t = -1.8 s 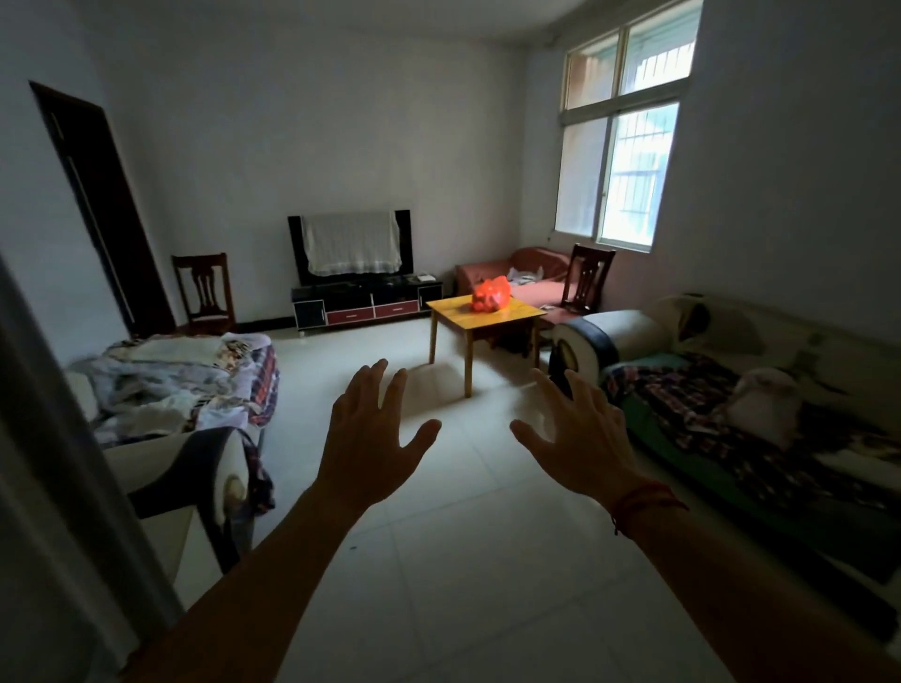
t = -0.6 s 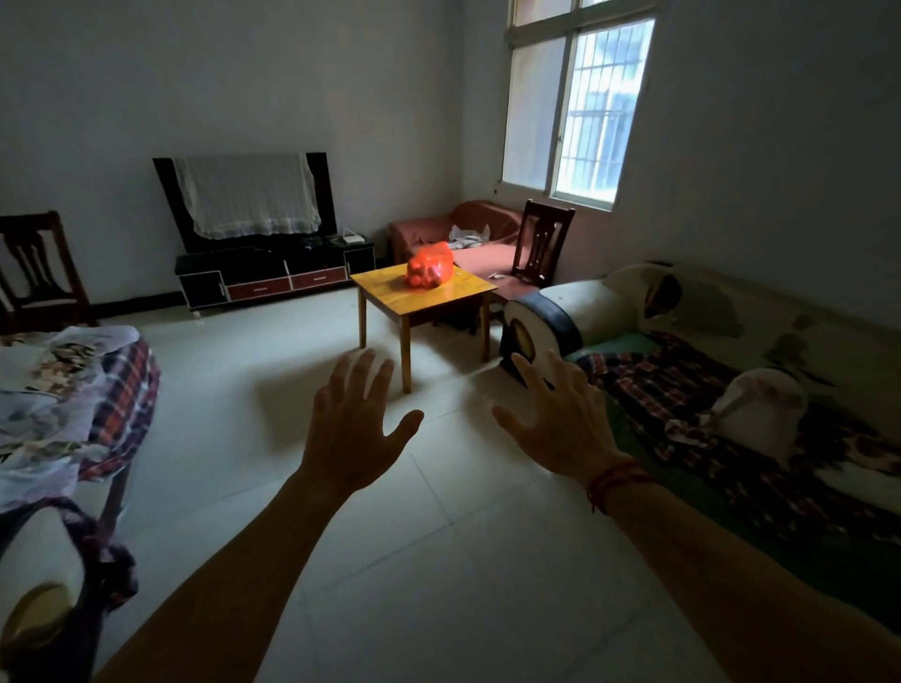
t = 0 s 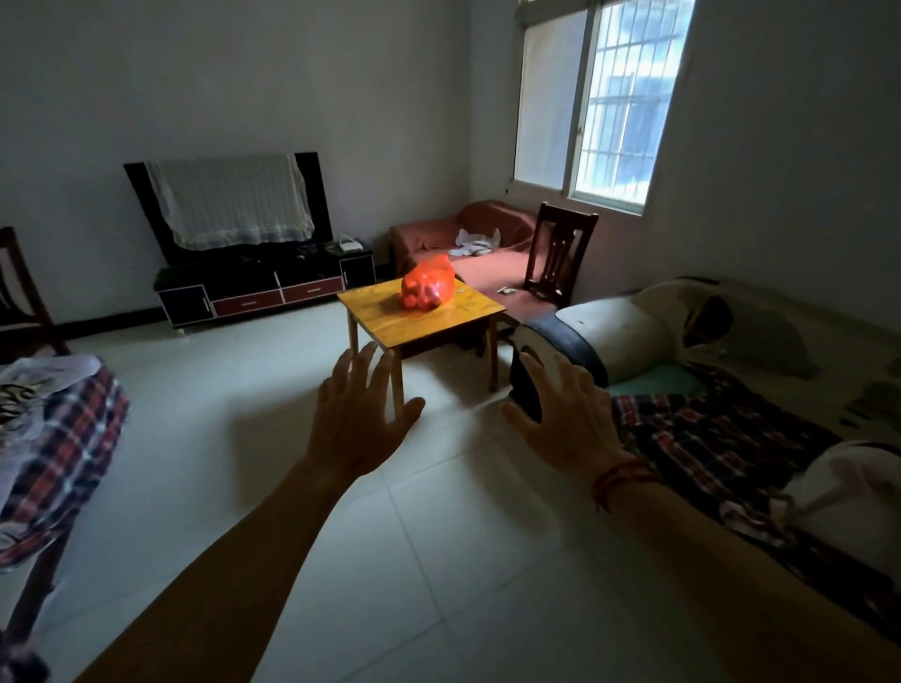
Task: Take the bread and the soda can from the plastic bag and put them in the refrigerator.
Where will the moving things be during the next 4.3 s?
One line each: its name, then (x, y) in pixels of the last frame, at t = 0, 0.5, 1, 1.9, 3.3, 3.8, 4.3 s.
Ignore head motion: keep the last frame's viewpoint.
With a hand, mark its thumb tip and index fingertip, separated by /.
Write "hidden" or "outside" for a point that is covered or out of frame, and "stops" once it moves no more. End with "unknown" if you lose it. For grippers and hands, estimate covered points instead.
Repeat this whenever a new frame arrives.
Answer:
left hand: (420, 400)/(388, 359) (432, 310)/(410, 291) (430, 261)/(415, 249) (443, 227)/(429, 222) (432, 259)/(426, 258) (419, 273)/(418, 276) (427, 281)/(417, 285)
right hand: (505, 405)/(525, 357) (478, 310)/(491, 284) (463, 267)/(473, 245) (463, 234)/(467, 222) (440, 268)/(437, 265) (432, 281)/(431, 279) (431, 292)/(434, 288)

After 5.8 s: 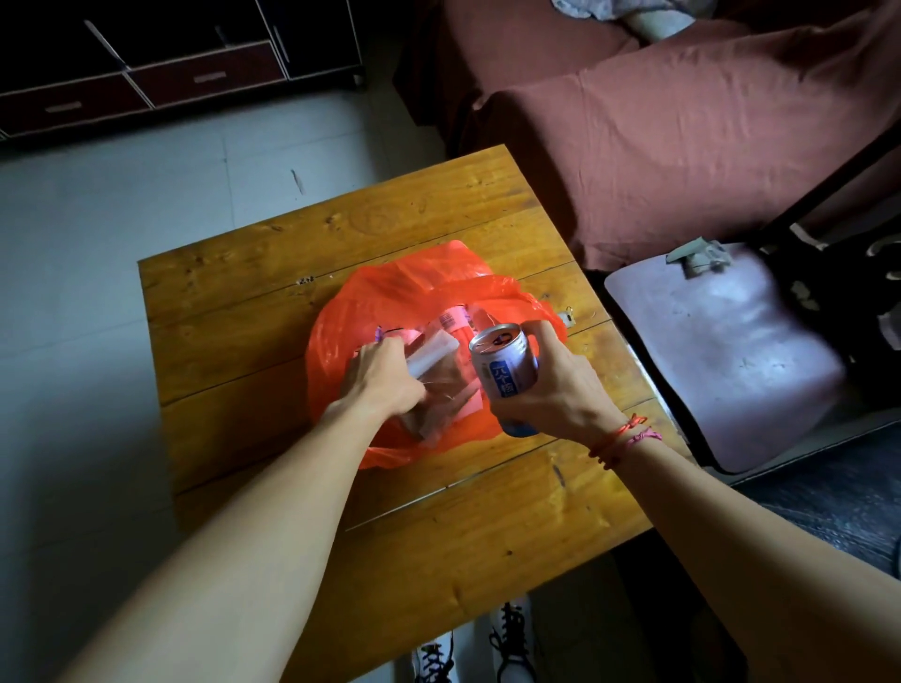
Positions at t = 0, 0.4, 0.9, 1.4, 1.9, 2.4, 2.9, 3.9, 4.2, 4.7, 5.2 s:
packaged bread: (438, 380) (402, 326) hidden hidden hidden hidden hidden hidden hidden hidden hidden
blue and white soda can: (507, 377) (545, 337) hidden hidden hidden hidden hidden hidden hidden hidden hidden
left hand: (419, 391)/(406, 347) (398, 338)/(358, 268) unknown
right hand: (495, 406)/(513, 335) (516, 380)/(540, 276) unknown

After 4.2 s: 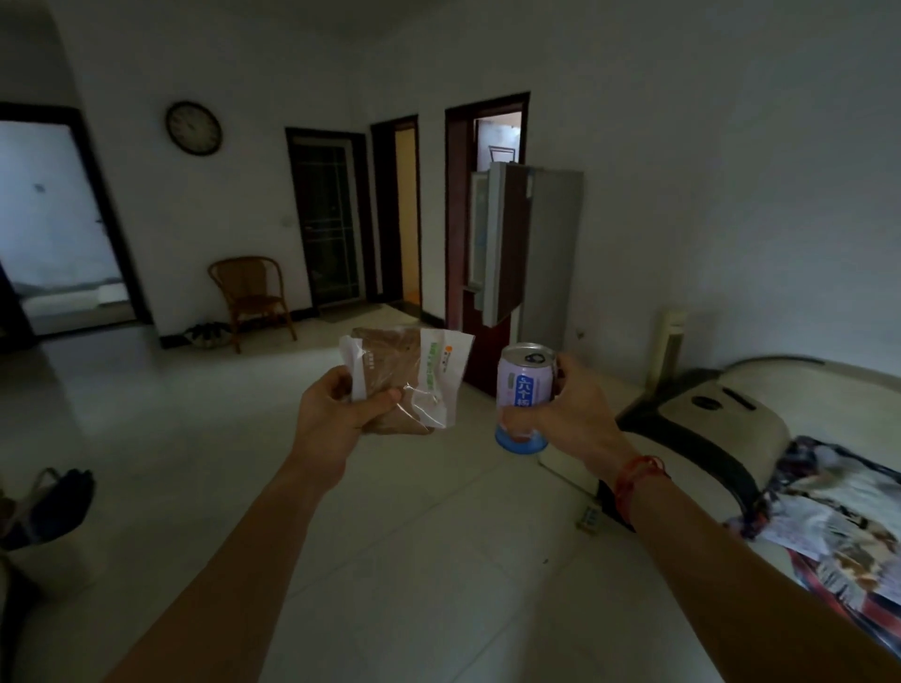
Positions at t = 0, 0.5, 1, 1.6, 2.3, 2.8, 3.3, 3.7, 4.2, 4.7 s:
packaged bread: (404, 380) (353, 331) (363, 292) (386, 260) (383, 245) (401, 238) (419, 230) (437, 225) (470, 223) (487, 212)
blue and white soda can: (524, 397) (435, 341) (422, 299) (431, 267) (416, 250) (430, 244) (444, 235) (456, 229) (481, 223) (497, 215)
left hand: (398, 394)/(380, 371) (350, 340)/(338, 328) (359, 297)/(352, 287) (385, 264)/(377, 259) (381, 246)/(376, 242) (398, 239)/(395, 236) (417, 231)/(415, 229) (435, 227)/(434, 225) (467, 224)/(469, 223) (484, 213)/(487, 212)
right hand: (501, 421)/(527, 375) (421, 356)/(439, 326) (409, 306)/(425, 288) (422, 272)/(433, 260) (408, 254)/(418, 243) (424, 247)/(432, 238) (438, 238)/(445, 231) (452, 232)/(458, 225) (477, 226)/(484, 218) (492, 218)/(500, 212)

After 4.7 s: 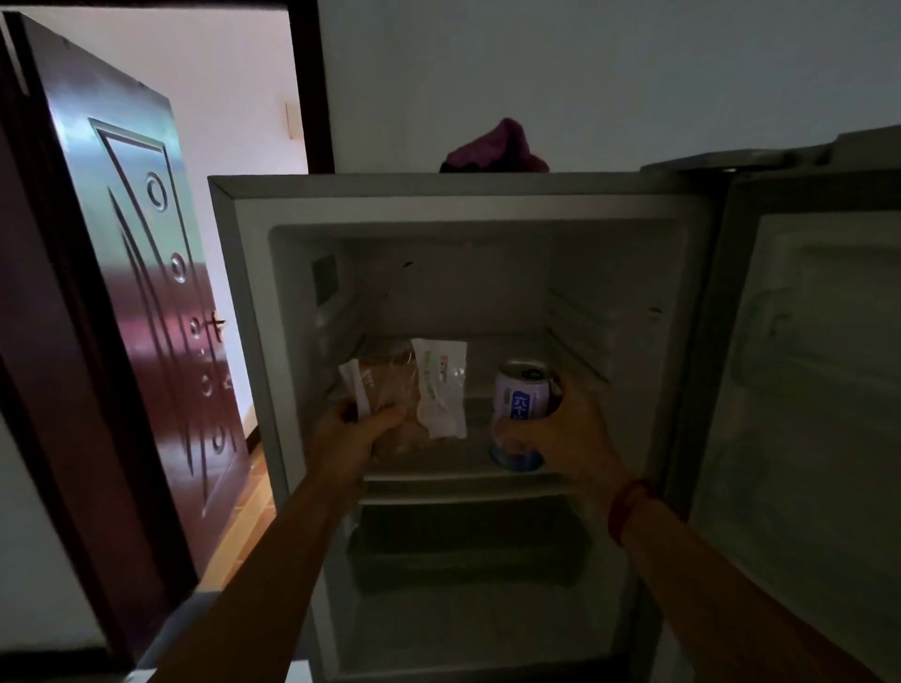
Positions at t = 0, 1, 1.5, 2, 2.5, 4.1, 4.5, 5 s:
packaged bread: (407, 394) (443, 342) (437, 347) (423, 317) (425, 325) stops
blue and white soda can: (520, 414) (490, 374) (495, 354) (507, 322) (499, 326) stops
left hand: (403, 408)/(394, 392) (426, 336)/(441, 341) (439, 356)/(436, 344) (417, 330)/(407, 327) (430, 331)/(403, 332) (427, 337)/(400, 330) (419, 333)/(397, 323) (423, 377)/(386, 332)
right hand: (496, 438)/(518, 389) (481, 389)/(481, 358) (486, 373)/(484, 337) (490, 337)/(503, 304) (480, 338)/(496, 310) (487, 348)/(527, 316) (489, 341)/(515, 316) (488, 369)/(507, 326)

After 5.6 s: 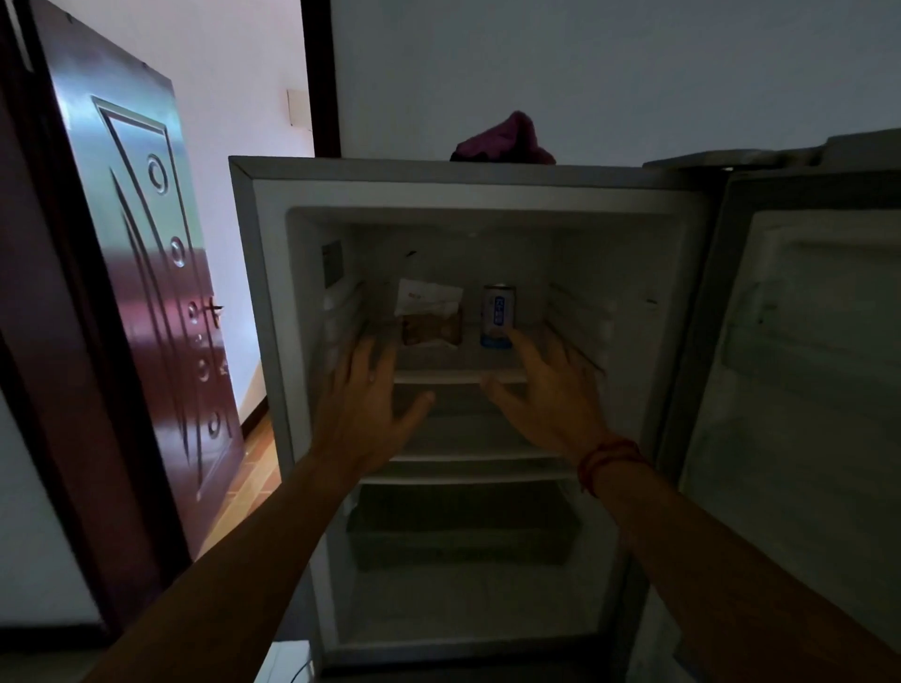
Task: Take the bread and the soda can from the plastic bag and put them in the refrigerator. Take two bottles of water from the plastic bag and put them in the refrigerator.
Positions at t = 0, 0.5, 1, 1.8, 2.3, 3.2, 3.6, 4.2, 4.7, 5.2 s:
left hand: (433, 390)/(393, 341) (372, 478)/(341, 403) (308, 638)/(283, 495) unknown
right hand: (487, 378)/(510, 323) (451, 458)/(492, 382) (447, 640)/(524, 490) unknown

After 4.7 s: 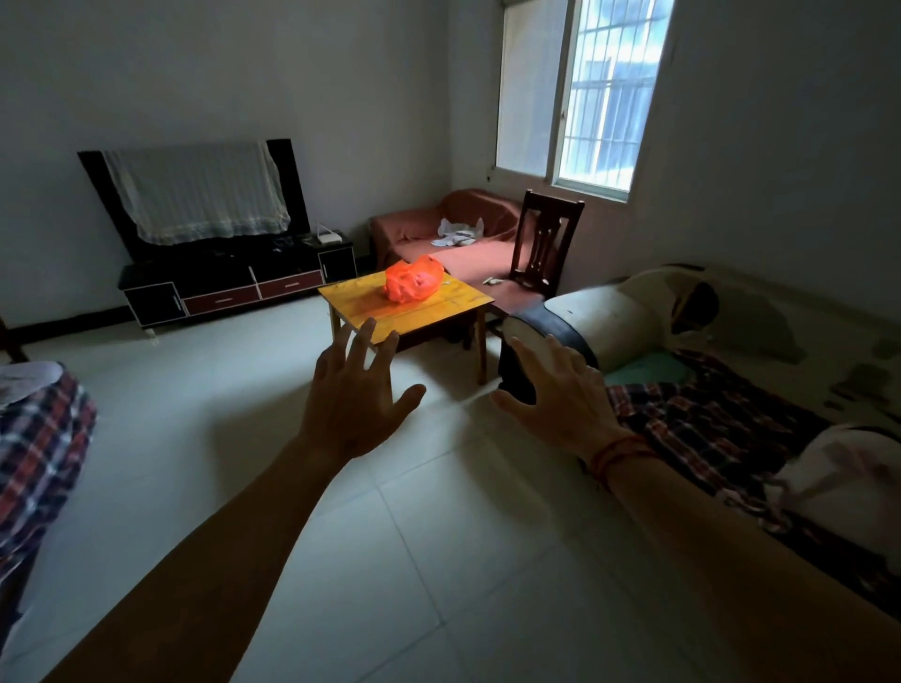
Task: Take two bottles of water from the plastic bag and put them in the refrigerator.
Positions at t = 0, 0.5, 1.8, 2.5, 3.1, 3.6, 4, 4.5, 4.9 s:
left hand: (419, 384)/(390, 338) (429, 286)/(405, 266) (421, 213)/(406, 209) (407, 230)/(396, 233) (415, 251)/(410, 255) (424, 270)/(420, 275) (423, 273)/(421, 275) (423, 273)/(417, 279) (416, 263)/(417, 262)
right hand: (495, 391)/(514, 336) (479, 289)/(492, 258) (443, 224)/(447, 211) (424, 239)/(428, 232) (421, 256)/(422, 257) (424, 268)/(428, 274) (422, 275)/(430, 278) (422, 271)/(430, 273) (420, 261)/(426, 263)

